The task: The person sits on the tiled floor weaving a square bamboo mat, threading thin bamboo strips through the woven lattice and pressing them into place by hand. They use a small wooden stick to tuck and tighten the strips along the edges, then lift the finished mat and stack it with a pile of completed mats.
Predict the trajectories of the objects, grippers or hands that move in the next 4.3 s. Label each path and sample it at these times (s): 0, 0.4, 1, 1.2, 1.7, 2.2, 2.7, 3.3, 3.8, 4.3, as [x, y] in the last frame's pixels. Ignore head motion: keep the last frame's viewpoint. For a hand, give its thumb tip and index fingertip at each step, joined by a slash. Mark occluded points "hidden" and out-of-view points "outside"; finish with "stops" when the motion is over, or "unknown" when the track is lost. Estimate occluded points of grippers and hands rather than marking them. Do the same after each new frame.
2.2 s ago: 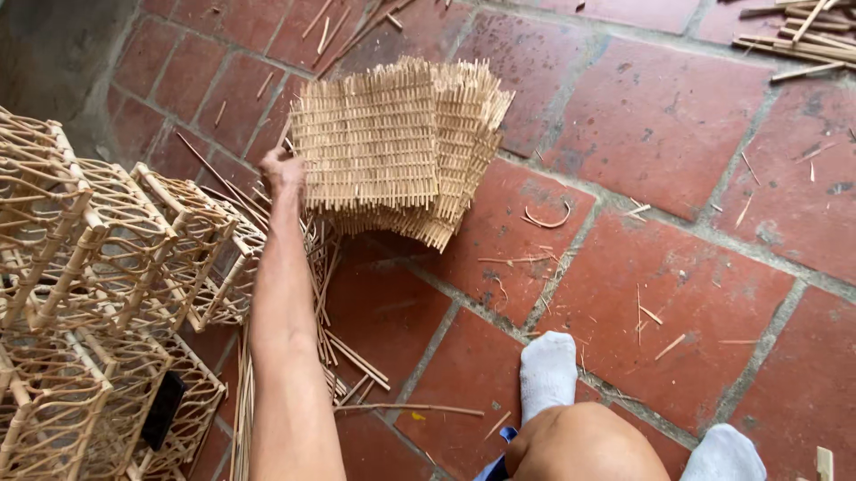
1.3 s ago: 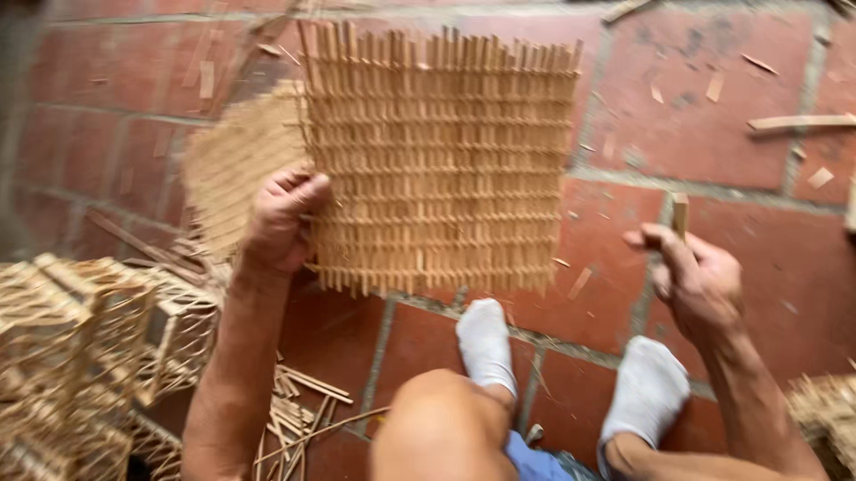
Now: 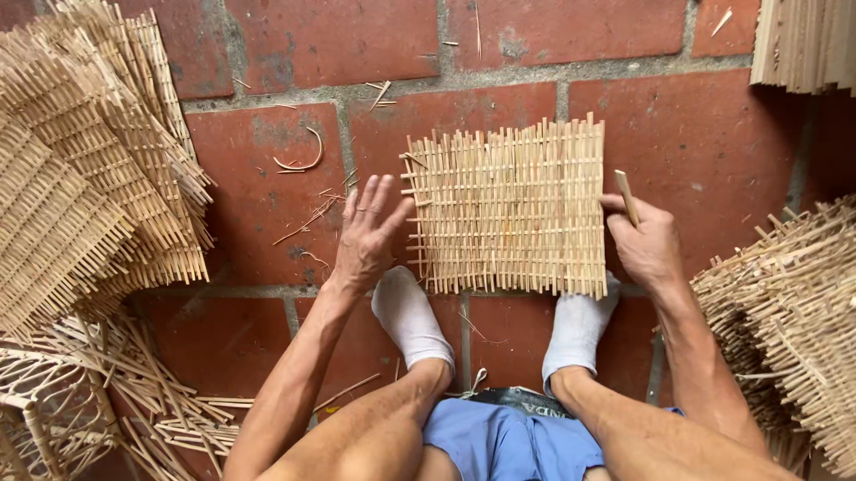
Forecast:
square woven bamboo mat: [508, 207] [517, 197] [520, 200] [519, 199] [527, 197] stops
small flat wooden stick: [627, 200] [624, 190] [617, 86] [599, 70] [599, 49] [543, 78] [630, 71] [631, 169] [591, 159] [544, 151]
left hand: [388, 225]/[410, 198] [435, 222]/[425, 197] [569, 257]/[582, 202] [568, 261]/[580, 203] [568, 260]/[578, 203] [555, 258]/[561, 199] [570, 250]/[570, 191] [591, 272]/[602, 214] [559, 243]/[560, 188] [547, 247]/[542, 187]
right hand: [615, 218]/[605, 202] [600, 194]/[613, 176] [602, 85]/[617, 99] [584, 52]/[605, 68] [586, 29]/[594, 49] [526, 64]/[538, 79] [628, 53]/[630, 62] [624, 147]/[619, 143] [573, 146]/[567, 136] [529, 140]/[524, 138]

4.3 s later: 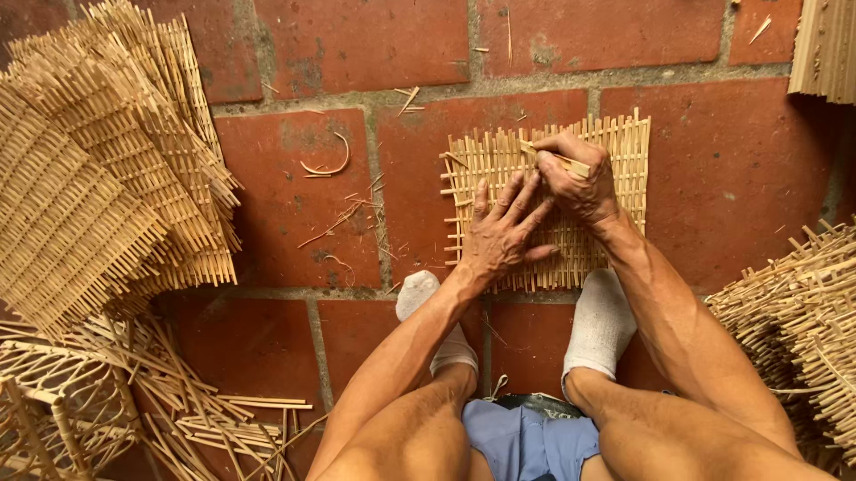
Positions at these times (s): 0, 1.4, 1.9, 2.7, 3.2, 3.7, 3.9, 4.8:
small flat wooden stick: [558, 159] [526, 146] [630, 149] [582, 156] [626, 140] [644, 149] [654, 148] [625, 101]
left hand: [558, 253]/[554, 193] [540, 236]/[528, 187] [543, 193]/[516, 152] [542, 199]/[515, 155] [545, 199]/[532, 146] [560, 202]/[549, 151] [560, 201]/[539, 140] [547, 189]/[565, 157]
right hand: [543, 148]/[537, 146] [506, 141]/[497, 135] [616, 141]/[610, 132] [570, 140]/[564, 137] [608, 125]/[599, 130] [629, 141]/[621, 139] [638, 136]/[629, 133] [603, 94]/[606, 109]

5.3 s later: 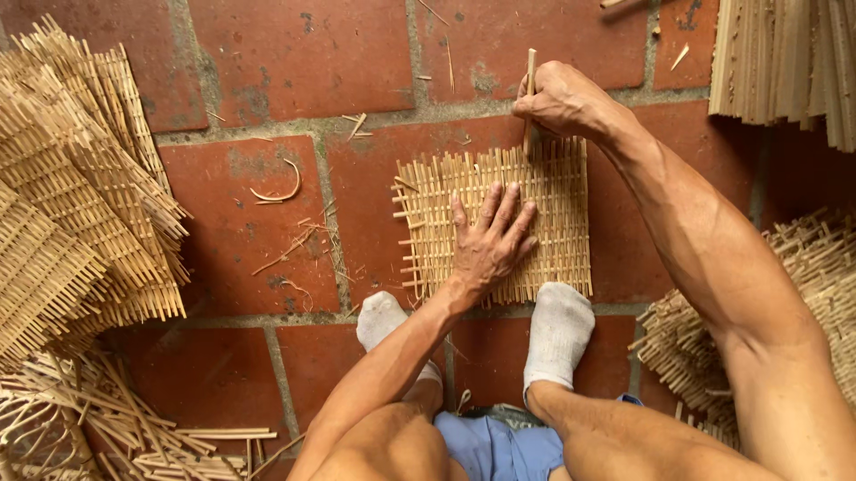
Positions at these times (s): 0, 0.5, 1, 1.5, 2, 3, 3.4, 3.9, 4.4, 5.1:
small flat wooden stick: [530, 100] [579, 91] [575, 80] [514, 104] [497, 114] [491, 81] [491, 136] [501, 131] [529, 107] [491, 252]
left hand: [541, 239]/[534, 195] [540, 231]/[563, 196] [542, 235]/[561, 197] [542, 264]/[544, 213] [531, 272]/[528, 214] [519, 257]/[512, 203] [521, 253]/[503, 199] [521, 253]/[503, 198] [515, 254]/[500, 201] [482, 214]/[483, 195]
right hand: [506, 102]/[521, 123] [561, 85]/[571, 105] [547, 81]/[554, 99] [497, 99]/[512, 125] [480, 96]/[500, 120] [484, 89]/[491, 117] [498, 151]/[507, 158] [497, 153]/[502, 158] [495, 108]/[483, 110] [487, 261]/[503, 269]

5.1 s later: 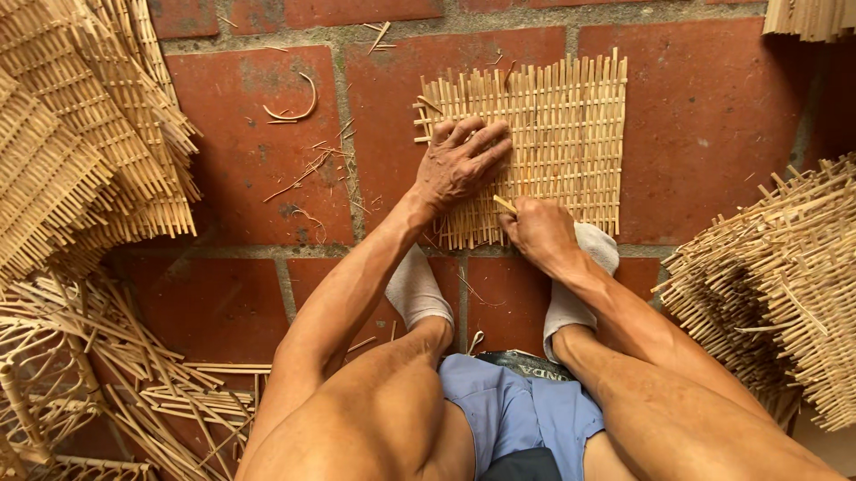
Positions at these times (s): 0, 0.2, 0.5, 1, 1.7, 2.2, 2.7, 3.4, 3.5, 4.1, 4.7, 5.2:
square woven bamboo mat: [524, 154] [524, 154] [524, 154] [524, 154] [524, 154] [529, 145] [517, 148] [521, 140] [520, 141] [526, 134] stops
small flat wooden stick: [510, 207] [518, 210] [517, 213] [514, 242] [619, 249] [597, 244] [582, 246] [563, 239] [563, 235] [518, 249] [514, 249] [526, 267]
left hand: [505, 163]/[508, 140] [504, 164]/[508, 141] [508, 165]/[511, 141] [511, 162]/[513, 136] [512, 258]/[519, 174] [545, 226]/[552, 157] [559, 204]/[574, 156] [552, 184]/[558, 126] [553, 183]/[559, 124] [526, 180]/[523, 119] [529, 183]/[532, 121] [522, 183]/[524, 122]
right hand: [504, 216]/[520, 225] [516, 215]/[525, 225] [516, 217]/[523, 226] [513, 243]/[521, 244] [613, 254]/[611, 245] [596, 253]/[600, 250] [583, 253]/[587, 267] [561, 246]/[573, 253] [560, 243]/[572, 251] [521, 262]/[536, 266] [518, 261]/[534, 266] [531, 278]/[542, 274]

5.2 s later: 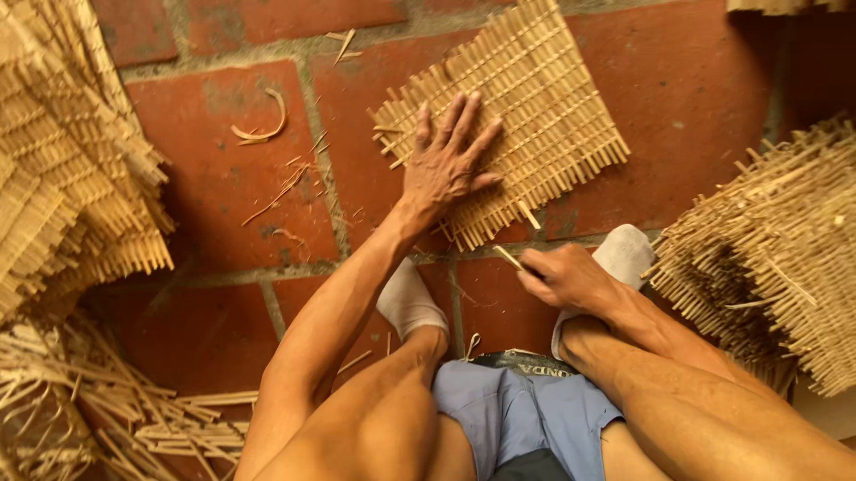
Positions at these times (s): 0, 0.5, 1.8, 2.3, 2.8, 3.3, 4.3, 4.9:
square woven bamboo mat: [500, 127] [495, 126] outside [822, 247] stops
square woven bamboo mat: [24, 227] [24, 227] [24, 227] [24, 227] outside outside [514, 154] [494, 145]
small flat wooden stick: [515, 262] [534, 223] hidden hidden hidden hidden [671, 86] [610, 166]
left hand: [502, 178]/[498, 117] [507, 168]/[502, 116] [384, 203]/[350, 166] outside outside outside [407, 199]/[416, 187] [415, 183]/[392, 143]
right hand: [521, 272]/[531, 267] [536, 228]/[546, 231] outside outside [401, 287]/[398, 269] [404, 306]/[395, 289] [638, 105]/[597, 100] [600, 170]/[610, 157]

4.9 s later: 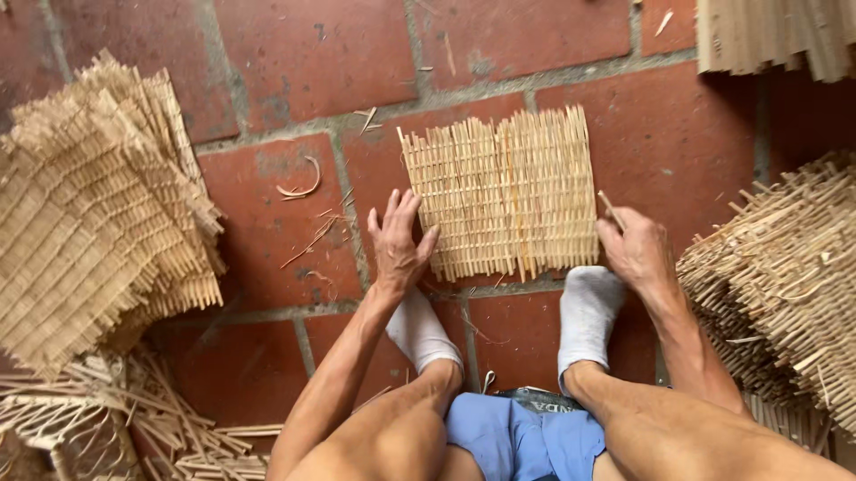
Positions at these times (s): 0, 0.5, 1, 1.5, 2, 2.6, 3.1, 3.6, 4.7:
square woven bamboo mat: [502, 196] [523, 203] stops
small flat wooden stick: [613, 212] [625, 190] [621, 170] [540, 105] [580, 102] [545, 252] [553, 246] [541, 230] [602, 79]
left hand: [435, 229]/[414, 196] [472, 215]/[437, 176] [477, 223]/[440, 181] [538, 235]/[513, 179] [521, 187]/[530, 152] [482, 209]/[502, 189] [483, 202]/[504, 185] [491, 202]/[505, 186] [574, 256]/[565, 187]
right hand: [602, 216]/[612, 204] [599, 205]/[620, 208] [604, 164]/[601, 170] [526, 136]/[529, 144] [549, 128]/[543, 102] [537, 252]/[548, 261] [550, 255]/[556, 261] [545, 241]/[552, 252] [599, 91]/[598, 98]

